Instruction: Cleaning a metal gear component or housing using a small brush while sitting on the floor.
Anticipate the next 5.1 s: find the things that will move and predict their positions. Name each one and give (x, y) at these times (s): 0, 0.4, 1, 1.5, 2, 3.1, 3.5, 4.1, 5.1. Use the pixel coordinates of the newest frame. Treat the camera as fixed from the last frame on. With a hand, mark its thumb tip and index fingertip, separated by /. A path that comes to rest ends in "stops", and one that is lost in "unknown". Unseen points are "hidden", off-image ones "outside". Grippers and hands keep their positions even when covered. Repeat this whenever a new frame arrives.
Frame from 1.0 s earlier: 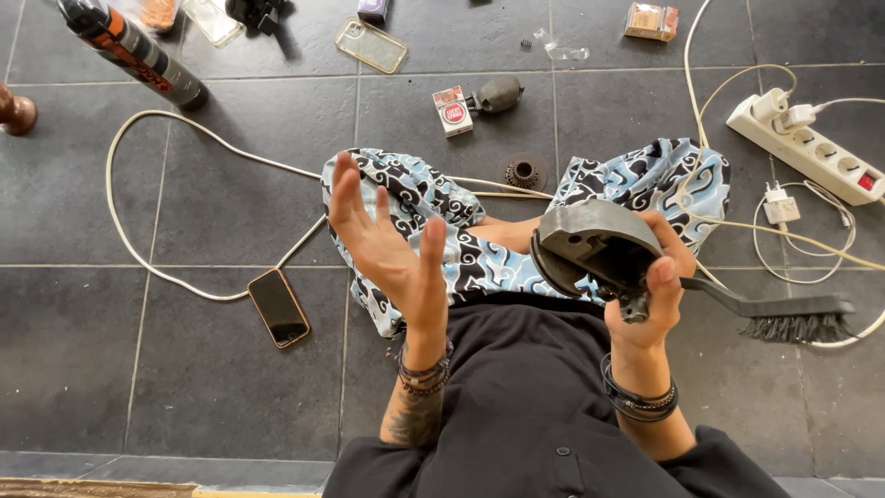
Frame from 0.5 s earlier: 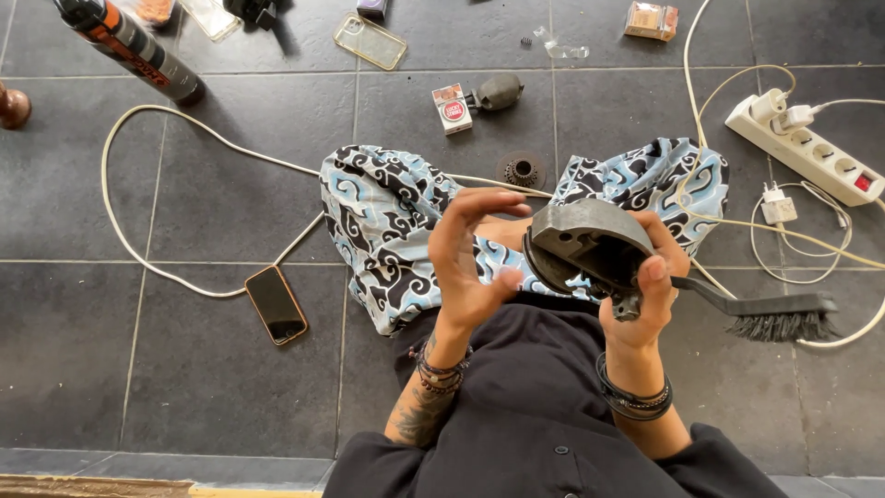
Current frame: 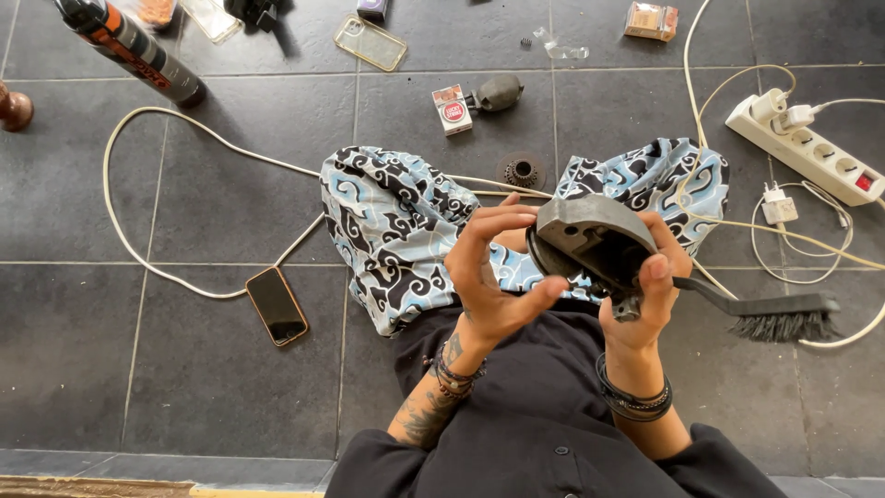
gray metal gear housing: (592, 248) (590, 250) (601, 241) (614, 226) (609, 233) (598, 253) (605, 250) (617, 248) (603, 247)
black cleaning brush: (762, 308) (752, 346) (756, 323) (774, 303) (774, 309) (763, 336) (771, 325) (779, 324) (772, 317)
left hand: (580, 282)/(534, 215) (578, 288)/(519, 225) (509, 287)/(521, 182) (478, 266)/(510, 193) (598, 274)/(526, 185) (449, 201)/(366, 172) (532, 242)/(440, 168) (421, 193)/(332, 167) (475, 231)/(445, 163)
right hand: (663, 256)/(610, 232) (647, 271)/(606, 233) (666, 257)/(617, 229) (684, 243)/(641, 219) (635, 253)/(657, 236) (668, 281)/(628, 229) (676, 276)/(630, 235) (684, 272)/(657, 214) (672, 256)/(624, 229)

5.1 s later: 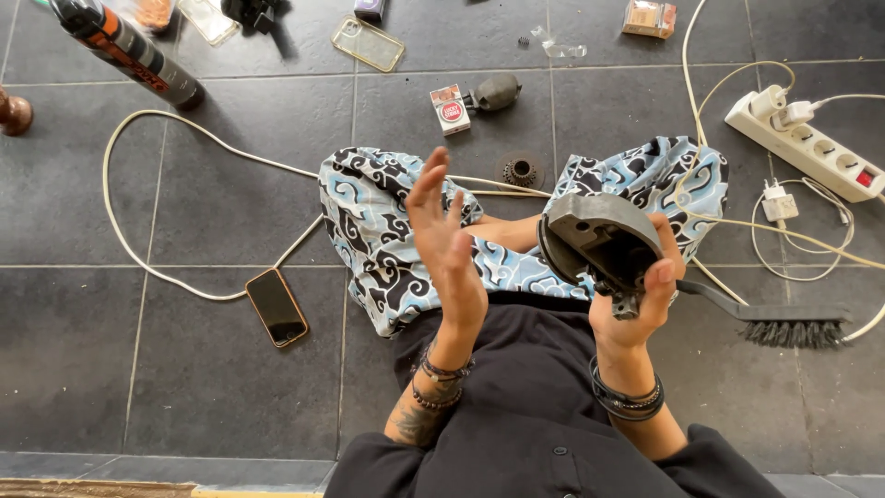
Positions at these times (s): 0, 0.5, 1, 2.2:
gray metal gear housing: (602, 246) (628, 243) (603, 251) (593, 248)
black cleaning brush: (770, 315) (798, 319) (771, 321) (756, 299)
left hand: (472, 230)/(443, 163) (607, 277)/(508, 166) (516, 238)/(472, 159) (605, 285)/(545, 170)
right hand: (670, 254)/(622, 228) (701, 267)/(675, 210) (674, 271)/(625, 239) (661, 265)/(636, 218)

